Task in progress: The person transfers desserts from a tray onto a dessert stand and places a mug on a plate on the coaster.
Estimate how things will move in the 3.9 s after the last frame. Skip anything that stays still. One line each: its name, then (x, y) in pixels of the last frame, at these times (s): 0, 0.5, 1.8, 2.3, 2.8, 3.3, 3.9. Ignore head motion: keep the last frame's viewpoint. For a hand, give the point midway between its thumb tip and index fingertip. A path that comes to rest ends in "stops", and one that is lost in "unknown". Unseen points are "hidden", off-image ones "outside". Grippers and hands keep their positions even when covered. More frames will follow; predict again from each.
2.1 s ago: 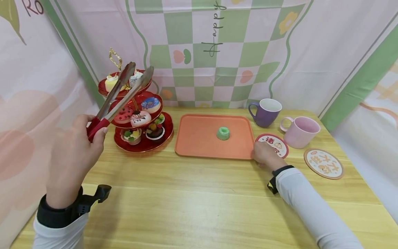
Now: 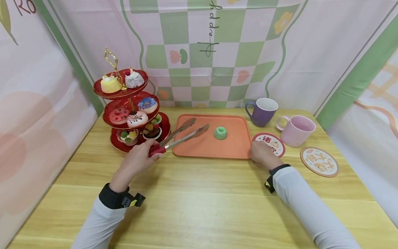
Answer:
metal tongs with red handle: (174, 139) (188, 141) (193, 141) (184, 137) (168, 134) (156, 132) (144, 129)
small green cake: (220, 133) (220, 133) (219, 130) (211, 124) (198, 116) (188, 111) (180, 103)
left hand: (166, 152) (179, 151) (185, 152) (174, 150) (158, 148) (145, 148) (132, 146)

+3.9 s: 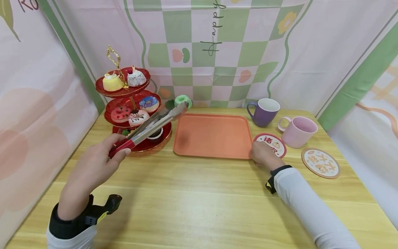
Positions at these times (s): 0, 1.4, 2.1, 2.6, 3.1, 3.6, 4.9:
metal tongs with red handle: (146, 129) (80, 116) (81, 119) (82, 120) (84, 114) (124, 113) (183, 129)
small green cake: (183, 102) (119, 73) (120, 81) (124, 87) stops
left hand: (134, 145) (64, 140) (62, 141) (63, 142) (66, 140) (108, 138) (171, 143)

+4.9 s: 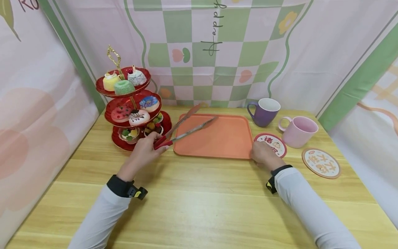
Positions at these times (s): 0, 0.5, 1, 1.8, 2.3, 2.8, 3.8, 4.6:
metal tongs with red handle: (183, 129) (195, 135) (200, 134) stops
left hand: (171, 143) (187, 144) (194, 142) (195, 143) (195, 142) (197, 157) (200, 183) (196, 181)
right hand: (262, 154) (261, 154) (261, 154) (261, 154) (263, 154) (280, 153) unknown

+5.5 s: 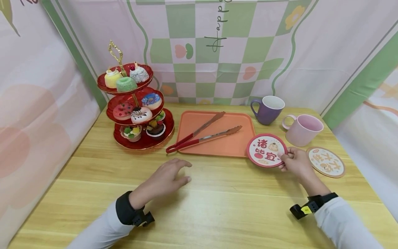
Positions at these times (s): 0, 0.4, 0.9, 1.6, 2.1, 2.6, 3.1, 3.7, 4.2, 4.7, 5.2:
red-rimmed round coaster: (267, 151) (242, 158) (221, 168) (212, 173) (202, 175) (174, 171) (149, 170) (122, 172) (115, 175) stops
left hand: (197, 174) (203, 168) (207, 168) (206, 170) (196, 169) (169, 166) (144, 166) (116, 169) (109, 173) (117, 169) (147, 171)
right hand: (288, 153) (263, 159) (241, 168) (233, 174) (235, 172) (244, 170) (252, 167) (261, 163) (261, 164) (266, 158) (288, 145)

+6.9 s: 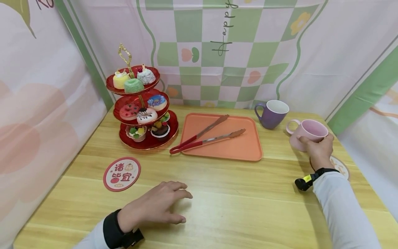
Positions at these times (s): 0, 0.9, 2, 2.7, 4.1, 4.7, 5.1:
pink mug: (309, 135) (306, 133) (276, 141) (256, 149) (226, 161) (226, 160) (223, 158)
left hand: (194, 211) (193, 208) (193, 196) (192, 183) (217, 160) (216, 160) (213, 158)
right hand: (320, 133) (317, 130) (289, 139) (267, 148) (236, 160) stops

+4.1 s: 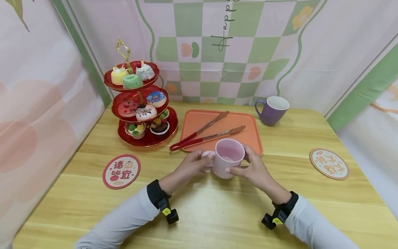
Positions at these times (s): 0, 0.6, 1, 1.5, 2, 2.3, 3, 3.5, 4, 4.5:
pink mug: (228, 158) (228, 157) (224, 156) (206, 153) (183, 154) (169, 151) (139, 150) (121, 155) (117, 160) (117, 161)
left hand: (218, 158) (217, 157) (214, 156) (195, 154) (172, 155) (156, 154) (129, 155) (111, 161) (104, 168) (105, 169)
right hand: (237, 157) (237, 156) (236, 156) (241, 163) (247, 167) (248, 168) (250, 169) stops

